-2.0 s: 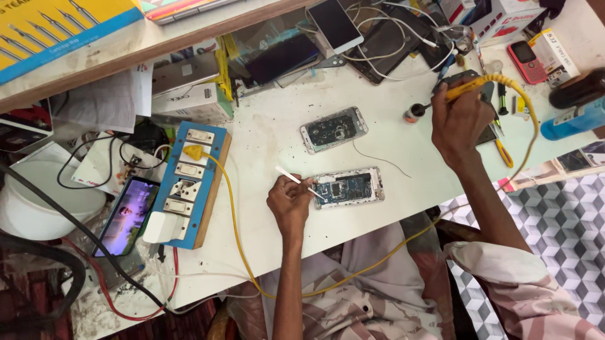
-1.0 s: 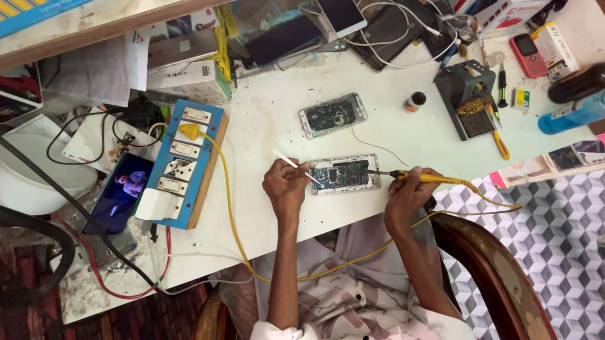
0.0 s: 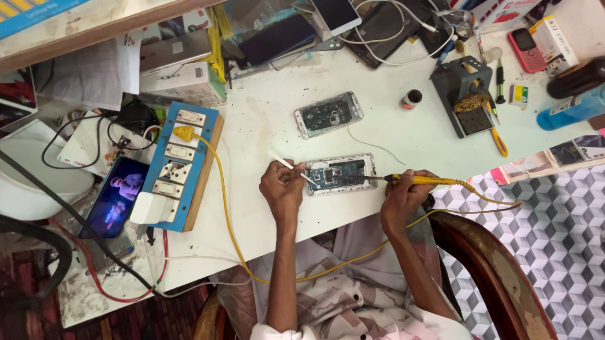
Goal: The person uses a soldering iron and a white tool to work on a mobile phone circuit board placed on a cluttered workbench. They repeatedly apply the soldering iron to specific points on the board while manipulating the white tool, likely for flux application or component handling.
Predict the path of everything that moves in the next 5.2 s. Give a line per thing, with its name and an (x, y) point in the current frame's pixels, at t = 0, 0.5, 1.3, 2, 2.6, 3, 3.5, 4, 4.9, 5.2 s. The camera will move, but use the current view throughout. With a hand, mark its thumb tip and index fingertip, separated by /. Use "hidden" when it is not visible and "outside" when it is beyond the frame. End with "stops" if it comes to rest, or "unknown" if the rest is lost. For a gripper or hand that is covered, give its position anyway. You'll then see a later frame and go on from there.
yellow soldering iron: (397, 178) (397, 178) (397, 163) (394, 164) (394, 166) (394, 167) (393, 166) (394, 165) (398, 172) (396, 170)
white tweezers: (294, 169) (292, 167) (291, 166) (294, 164) (294, 163) (293, 163) (294, 166) (293, 161) (285, 169) (283, 184)
left hand: (302, 166)/(295, 164) (301, 164)/(295, 163) (299, 162)/(293, 162) (296, 154)/(295, 161) (297, 153)/(295, 160) (300, 158)/(295, 162) (298, 159)/(295, 165) (296, 152)/(294, 157) (290, 163)/(287, 167) (289, 176)/(282, 178)
right hand: (410, 170)/(415, 172) (408, 168)/(415, 169) (404, 152)/(408, 156) (403, 153)/(408, 157) (401, 156)/(407, 160) (402, 157)/(408, 161) (400, 158)/(405, 162) (399, 155)/(404, 159) (410, 162)/(415, 166) (404, 161)/(412, 164)

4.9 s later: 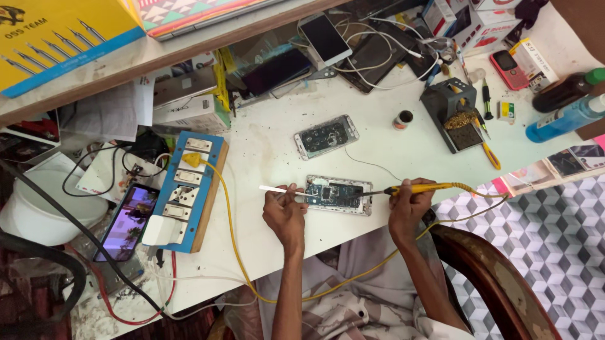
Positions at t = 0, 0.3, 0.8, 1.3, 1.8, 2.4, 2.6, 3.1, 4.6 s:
yellow soldering iron: (397, 190) (395, 188) (388, 182) (393, 179) (392, 177) stops
white tweezers: (287, 191) (286, 205) (286, 213) (286, 199) (285, 193) (288, 189) stops
left hand: (292, 185)/(289, 189) (291, 197)/(285, 200) (287, 205)/(282, 208) (288, 192)/(287, 194) (284, 184)/(287, 189) (286, 179)/(291, 191) (293, 182)/(295, 189) (295, 182)/(296, 188) (298, 180)/(298, 185)
right hand: (408, 179)/(413, 184) (402, 179)/(410, 181) (393, 174)/(401, 177) (400, 170)/(406, 174) (398, 169)/(402, 173) (398, 169)/(404, 172) (400, 168)/(404, 172) (399, 169)/(403, 172) (395, 168)/(400, 173)

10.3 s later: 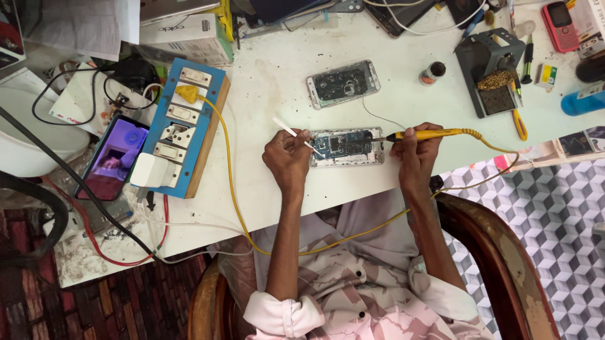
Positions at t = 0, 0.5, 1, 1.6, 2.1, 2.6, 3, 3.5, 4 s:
yellow soldering iron: (399, 137) (401, 138) (399, 137) (402, 145) (401, 145) (402, 146) (403, 143) (401, 147) (401, 149)
right hand: (411, 127)/(417, 129) (413, 127)/(421, 131) (408, 122)/(414, 131) (411, 134)/(423, 138) (410, 135)/(423, 139) (413, 135)/(424, 137) (413, 136)/(427, 133) (412, 140)/(425, 135) (410, 142)/(427, 140)

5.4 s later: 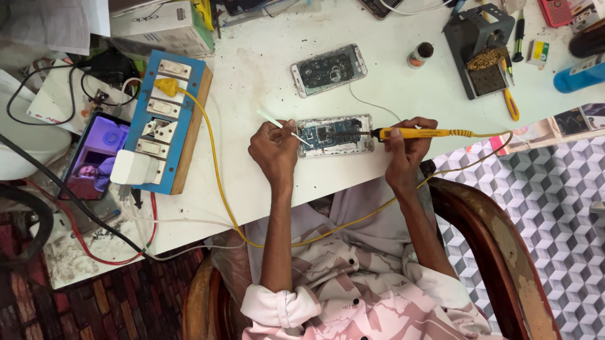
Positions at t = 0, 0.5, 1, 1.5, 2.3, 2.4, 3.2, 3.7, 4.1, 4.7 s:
yellow soldering iron: (388, 133) (387, 136) (393, 134) (389, 127) (393, 124) (393, 122) (392, 125) stops
left hand: (290, 122)/(288, 126) (291, 123)/(288, 127) (289, 123)/(287, 127) (289, 123)/(284, 127) (291, 121)/(287, 124) (292, 122)/(289, 124) (287, 121)/(286, 124) (280, 115)/(283, 121) (287, 120)/(282, 123) (288, 121)/(272, 111)
right hand: (396, 126)/(409, 124) (400, 130)/(414, 128) (404, 126)/(418, 125) (400, 115)/(412, 115) (401, 111)/(409, 115) (402, 110)/(408, 114) (400, 112)/(406, 114) stops

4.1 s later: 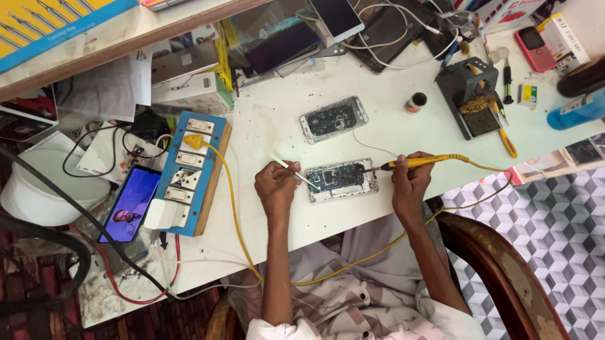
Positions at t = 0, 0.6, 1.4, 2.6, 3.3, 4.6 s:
left hand: (299, 163)/(294, 166) (300, 164)/(285, 155) (299, 164)/(276, 152) (297, 166)/(272, 152) (300, 167)/(274, 155) (303, 169)/(277, 152)

